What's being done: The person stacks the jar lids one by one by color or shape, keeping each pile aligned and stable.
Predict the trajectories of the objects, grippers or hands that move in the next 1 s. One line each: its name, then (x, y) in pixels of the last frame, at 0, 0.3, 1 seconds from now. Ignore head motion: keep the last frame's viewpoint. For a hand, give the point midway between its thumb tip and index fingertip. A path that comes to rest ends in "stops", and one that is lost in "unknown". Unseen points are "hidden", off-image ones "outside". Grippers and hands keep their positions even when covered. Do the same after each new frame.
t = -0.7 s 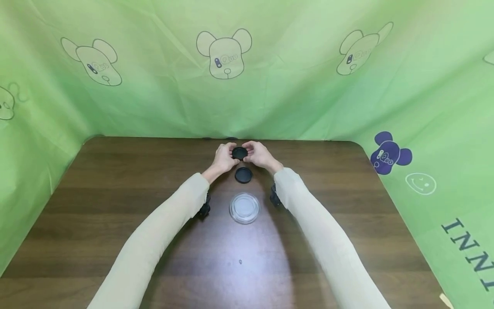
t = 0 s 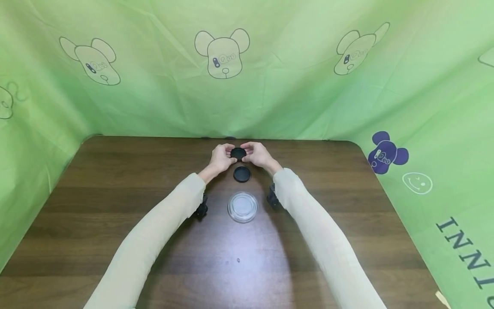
small black jar lid: (238, 153) (239, 155) (242, 164)
left hand: (249, 153) (249, 155) (251, 165)
right hand: (255, 153) (256, 155) (258, 164)

